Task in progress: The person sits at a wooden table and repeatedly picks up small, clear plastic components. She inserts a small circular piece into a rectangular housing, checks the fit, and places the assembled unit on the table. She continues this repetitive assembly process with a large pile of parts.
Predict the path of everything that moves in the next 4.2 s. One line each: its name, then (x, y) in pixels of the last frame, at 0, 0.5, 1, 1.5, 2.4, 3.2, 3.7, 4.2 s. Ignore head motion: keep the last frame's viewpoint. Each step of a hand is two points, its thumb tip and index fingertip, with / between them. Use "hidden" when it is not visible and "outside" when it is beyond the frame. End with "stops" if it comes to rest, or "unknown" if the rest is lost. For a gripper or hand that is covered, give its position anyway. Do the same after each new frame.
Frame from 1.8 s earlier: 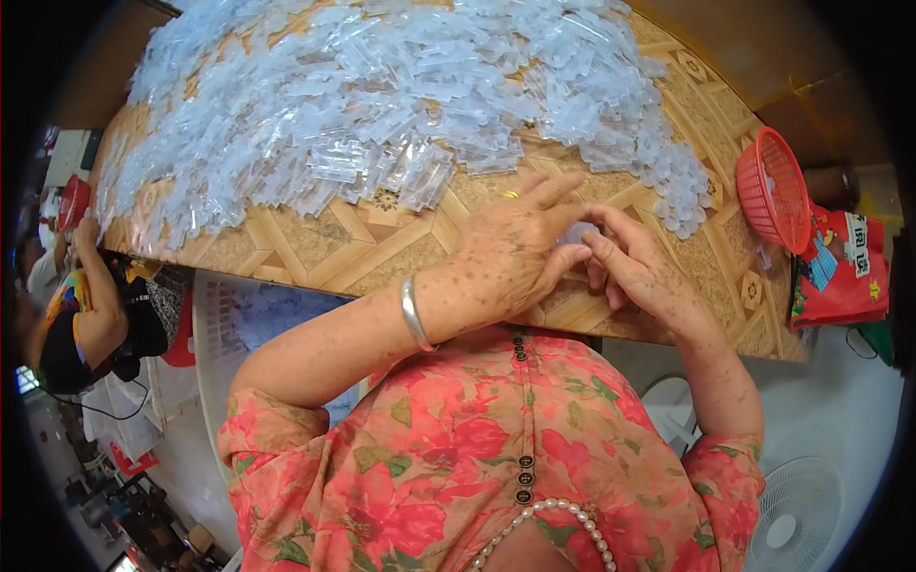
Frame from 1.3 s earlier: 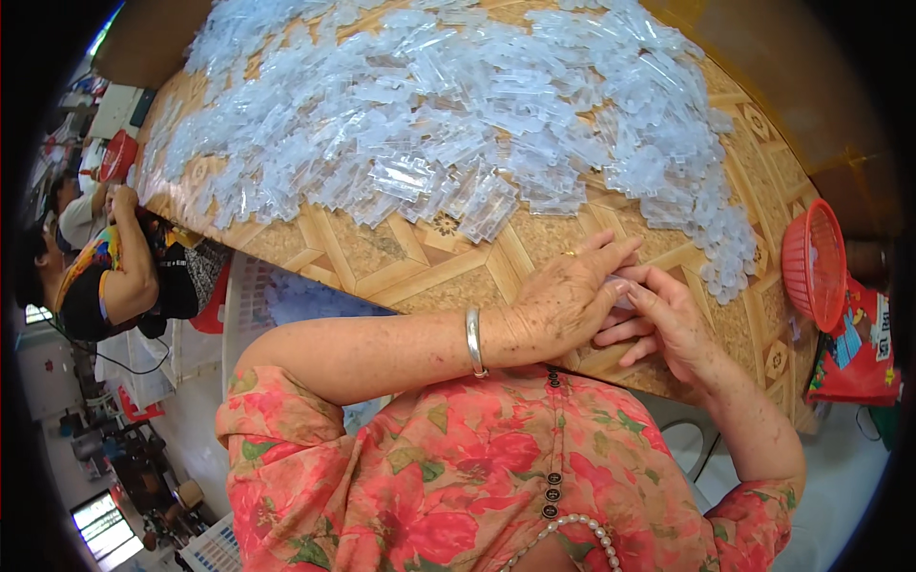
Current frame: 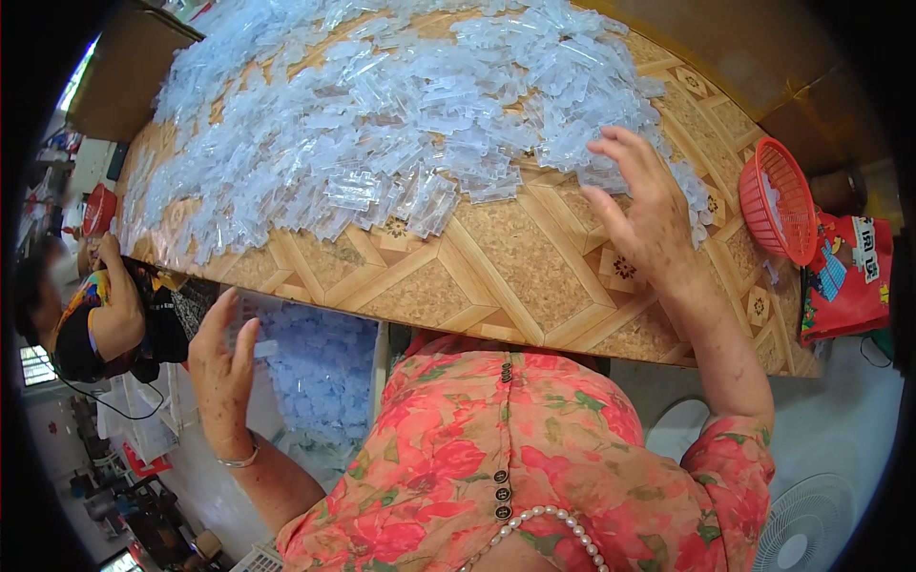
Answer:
clear rectangular plastic housing half: hidden hidden (593, 133) (566, 170) (541, 212) (555, 243) (565, 241) (564, 253)
left hand: (247, 323)/(232, 288) (446, 229)/(447, 184) (524, 212)/(527, 174) (565, 220)/(540, 131) (524, 217)/(543, 188) (535, 252)/(539, 221) (543, 247)/(542, 223) (546, 250)/(544, 230)
right hand: (589, 188)/(600, 141) (567, 175)/(575, 126) (590, 131)/(597, 118) (576, 175)/(589, 171) (621, 162)/(619, 142) (590, 215)/(589, 193) (482, 124)/(483, 88) (483, 104)/(494, 88)

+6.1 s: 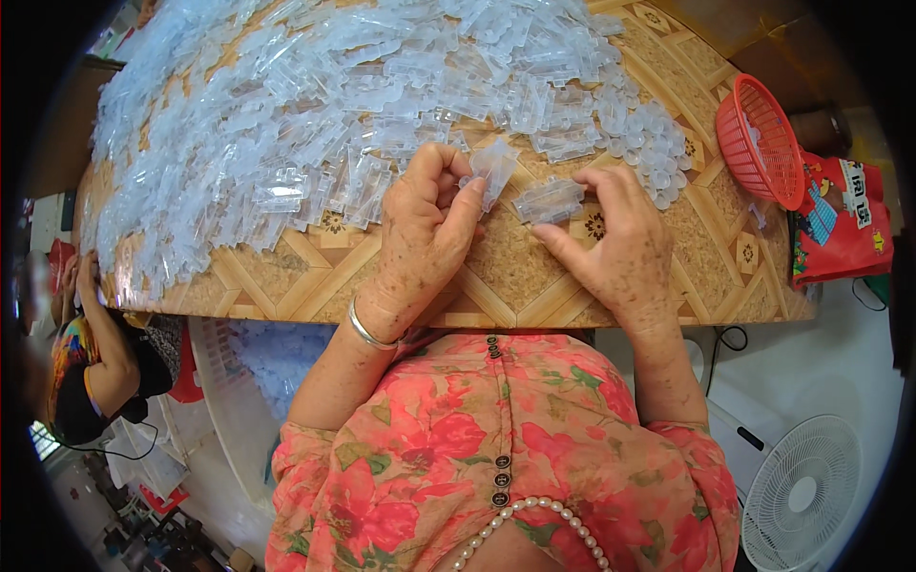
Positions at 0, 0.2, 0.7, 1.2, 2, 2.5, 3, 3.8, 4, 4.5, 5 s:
clear rectangular plastic housing half: (550, 200) (544, 203) (557, 200) (560, 208) (546, 214) (539, 227) stops
clear rectangular plastic housing half: (492, 172) (493, 177) (492, 173) (496, 178) (496, 190) (499, 180) (496, 181) (491, 182) hidden hidden hidden
clear plastic housing with round socket: hidden hidden hidden hidden hidden hidden outside (568, 145) (572, 197) (547, 200) (564, 210)
left hand: (476, 181)/(468, 177) (470, 177)/(469, 175) (461, 168)/(470, 167) (474, 179)/(478, 169) (485, 206)/(475, 182) (490, 204)/(483, 183) (516, 211)/(502, 186) (515, 195)/(489, 149) (546, 208)/(531, 169) (530, 203)/(523, 163) (520, 212)/(534, 156)
right hand: (552, 223)/(584, 179) (533, 234)/(561, 175) (562, 223)/(567, 180) (614, 184)/(576, 184) (560, 241)/(570, 184) (498, 50)/(494, 22) outside (581, 133)/(569, 106) (587, 190)/(580, 161) (543, 250)/(555, 152) (556, 255)/(569, 166)

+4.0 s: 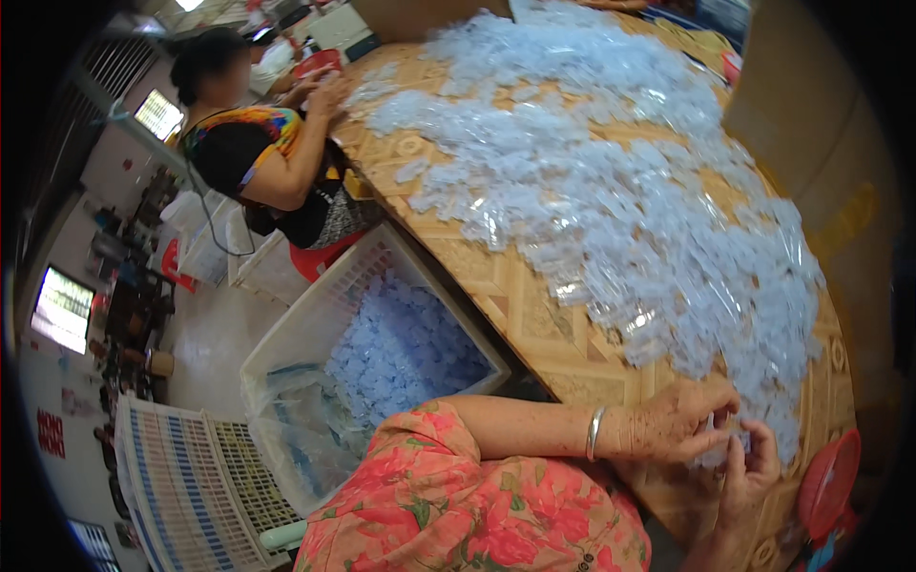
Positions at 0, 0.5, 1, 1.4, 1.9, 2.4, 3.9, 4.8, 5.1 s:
clear plastic housing with round socket: (727, 440) (715, 432) (719, 444) (720, 456) (718, 441) (729, 461) (711, 448) stops
left hand: (717, 437)/(729, 411) (709, 427)/(722, 402) (702, 428)/(734, 405) (702, 445)/(724, 437) (710, 448)/(702, 445) (703, 412)/(715, 401) (713, 441)/(734, 422) (708, 447)/(731, 429) (708, 449)/(733, 431)
right hand: (732, 442)/(742, 423) (693, 457)/(738, 408) (696, 465)/(736, 422) (716, 470)/(724, 430) (684, 462)/(750, 419) (689, 476)/(750, 438) (675, 467)/(742, 426) (673, 466)/(739, 431) (674, 465)/(740, 433)

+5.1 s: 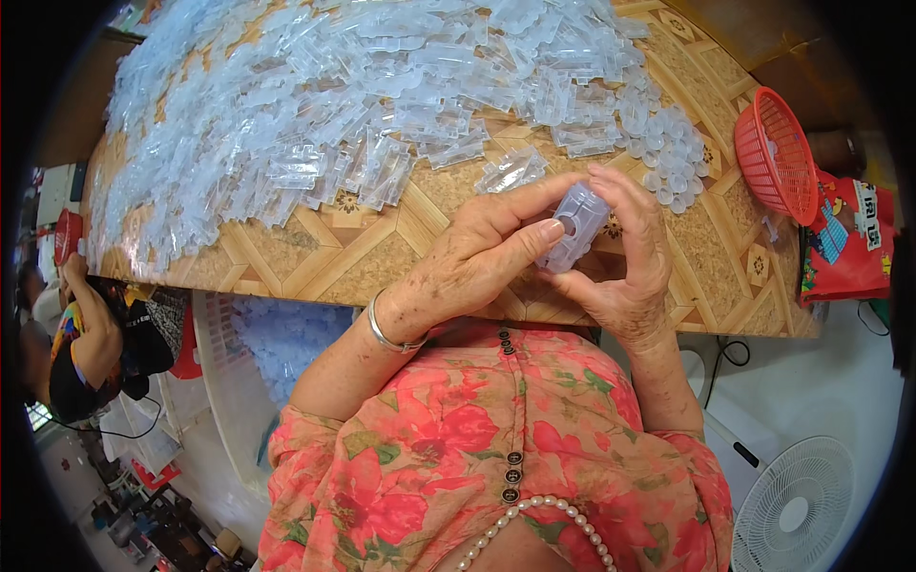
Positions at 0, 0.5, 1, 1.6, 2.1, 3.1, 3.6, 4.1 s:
clear rectangular plastic housing half: (571, 232) (576, 224) (574, 223) (572, 233) (564, 232) (555, 218) stops
clear plastic housing with round socket: (574, 227) (577, 220) (575, 219) (573, 230) (566, 229) (557, 215) stops
small round clear plastic cap: hidden hidden hidden hidden hidden (706, 230) (686, 235) (583, 216)
left hand: (559, 227)/(585, 180) (566, 206)/(589, 179) (566, 201)/(587, 179) (567, 256)/(583, 204) (551, 246)/(566, 210) (550, 237)/(557, 197) stops
right hand: (550, 264)/(592, 178) (542, 267)/(598, 168) (534, 267)/(593, 167) (581, 254)/(595, 199) (579, 247)/(595, 212) (705, 229)/(711, 216) (681, 245)/(689, 223) (582, 235)/(590, 206)

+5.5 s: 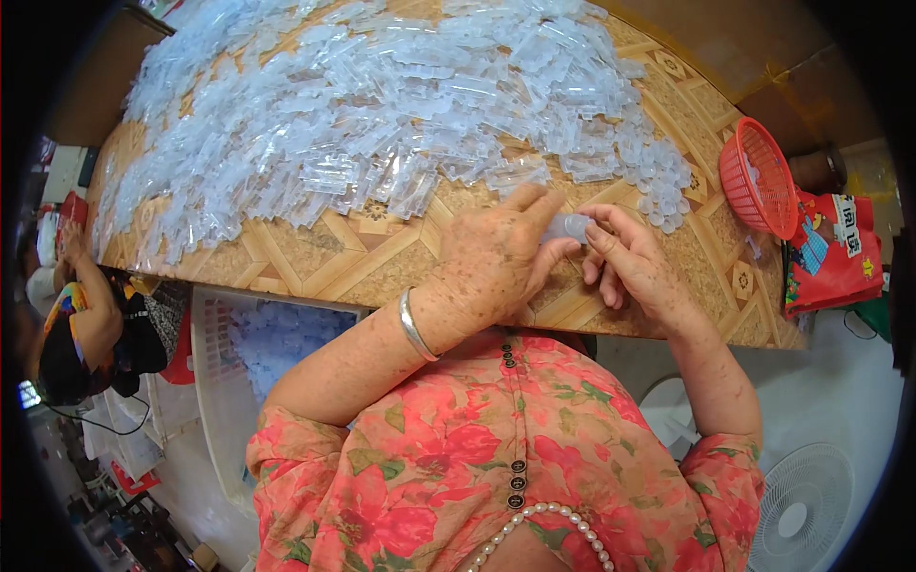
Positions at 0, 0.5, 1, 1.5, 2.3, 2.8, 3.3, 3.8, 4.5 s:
clear rectangular plastic housing half: (565, 230) (562, 242) (571, 249) (570, 234) (585, 222) (586, 221) (578, 221) (587, 227) (594, 231)
clear plastic housing with round socket: (565, 229) (562, 241) (570, 248) (570, 232) (585, 221) (586, 218) (578, 220) (587, 225) (594, 229)
small round clear plastic cap: (575, 226) hidden hidden hidden (598, 211) hidden hidden hidden hidden
left hand: (566, 252)/(557, 206) (569, 238)/(578, 219) (568, 246)/(578, 227) (564, 221)/(577, 213) (585, 260)/(579, 192) (596, 260)/(579, 187) (587, 241)/(580, 182) (595, 249)/(593, 182) (601, 248)/(594, 198)
right hand: (588, 224)/(577, 222) (580, 229)/(566, 228) (574, 232)/(568, 238) (582, 220)/(564, 218) (606, 236)/(601, 193) (614, 230)/(589, 199) (596, 244)/(594, 199) (592, 247)/(601, 217) (573, 256)/(605, 210)

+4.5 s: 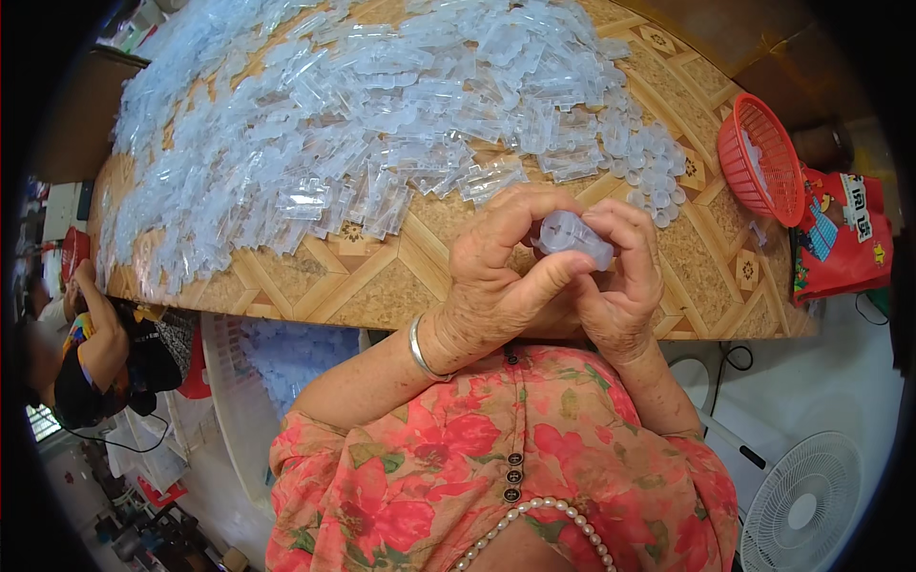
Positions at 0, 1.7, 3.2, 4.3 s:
clear rectangular plastic housing half: (574, 240) (588, 293) (562, 233) (570, 276)
clear plastic housing with round socket: (574, 239) (588, 293) (563, 232) (570, 276)
small round clear plastic cap: hidden (597, 310) (572, 225) (611, 278)
left hand: (581, 260)/(572, 205) (569, 273)/(591, 238) (559, 250)/(554, 206) (570, 285)/(566, 251)
right hand: (555, 267)/(586, 216) (546, 364)/(559, 225) (575, 239)/(597, 197) (596, 282)/(619, 273)

